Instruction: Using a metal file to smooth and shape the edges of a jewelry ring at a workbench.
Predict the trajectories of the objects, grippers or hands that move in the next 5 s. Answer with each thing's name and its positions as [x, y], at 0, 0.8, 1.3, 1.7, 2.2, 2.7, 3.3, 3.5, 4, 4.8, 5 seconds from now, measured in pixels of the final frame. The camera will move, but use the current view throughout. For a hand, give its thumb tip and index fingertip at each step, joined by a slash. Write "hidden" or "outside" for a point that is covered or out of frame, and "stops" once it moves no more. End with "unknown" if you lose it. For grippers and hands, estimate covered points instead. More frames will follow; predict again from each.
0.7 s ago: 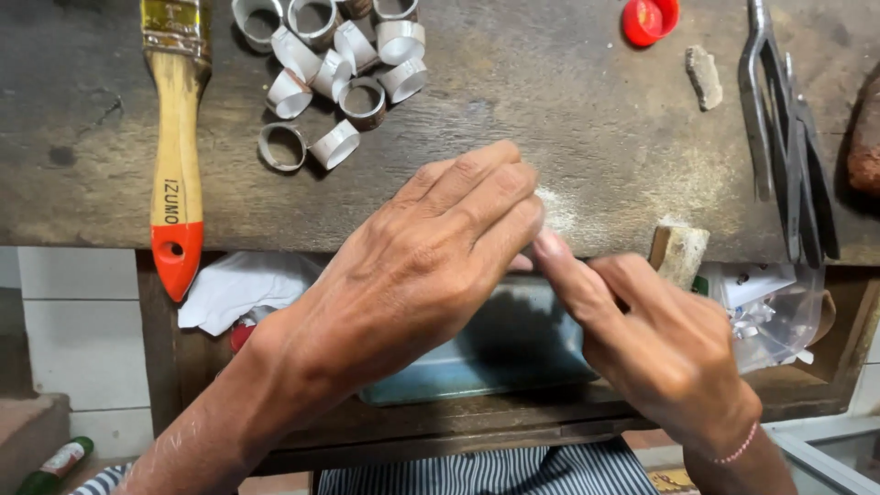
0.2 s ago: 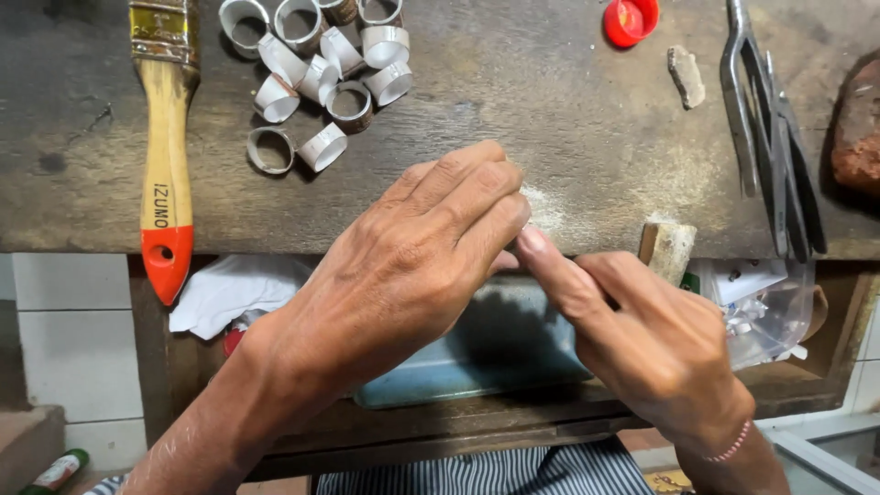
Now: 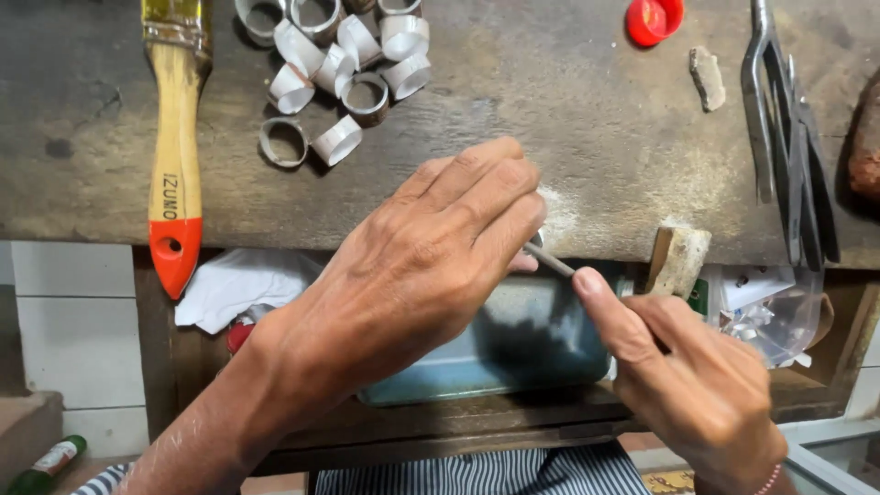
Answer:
thin metal file: [553, 263] [548, 254] [534, 230] [534, 226] [546, 247] [533, 222] [538, 224] [546, 253] [541, 232] [576, 251] [561, 250]
wide silver ring: [535, 241] [523, 231] [523, 235] [522, 232] [525, 223] [527, 228] [529, 229] [524, 229] [529, 226] [541, 228] [533, 230]
left hand: [534, 244]/[525, 221] [536, 247]/[529, 216] [531, 245]/[524, 216] [530, 249]/[524, 222] [534, 243]/[526, 208] [536, 242]/[529, 210] [540, 242]/[535, 203] [536, 244]/[528, 210] [543, 244]/[535, 204] [553, 237]/[546, 215] [542, 242]/[541, 215]
right hand: [620, 307]/[588, 277] [640, 301]/[585, 273] [622, 277]/[565, 238] [638, 261]/[570, 234] [661, 298]/[590, 261] [622, 271]/[566, 230] [620, 273]/[572, 232] [669, 317]/[587, 277] [625, 298]/[572, 245] [682, 303]/[627, 273] [650, 315]/[596, 270]

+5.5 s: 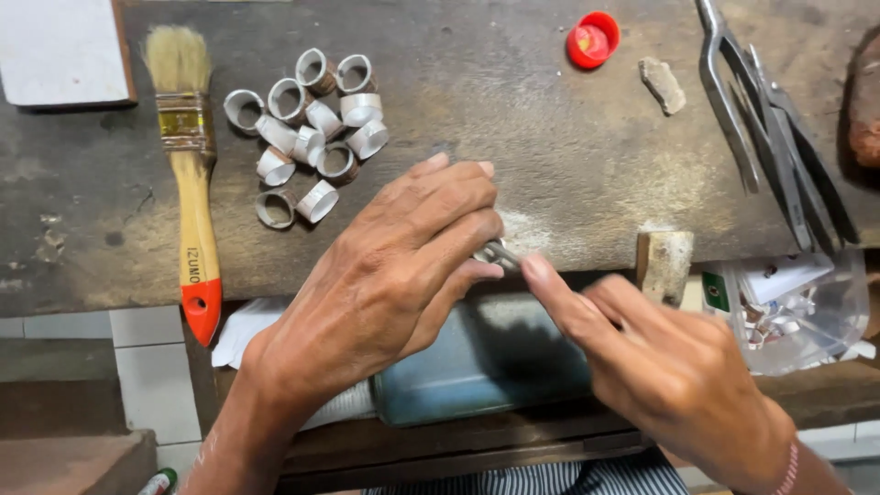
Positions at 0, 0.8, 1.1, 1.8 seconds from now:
thin metal file: [510, 257] [515, 265] [540, 257] [580, 273]
wide silver ring: [488, 252] [501, 251] [505, 248] [598, 309]
left hand: [500, 263]/[494, 236] [518, 272]/[502, 239] [516, 265]/[506, 232] [591, 345]/[598, 287]
right hand: [592, 306]/[534, 264] [623, 327]/[548, 286] [632, 294]/[597, 271] [639, 330]/[613, 291]

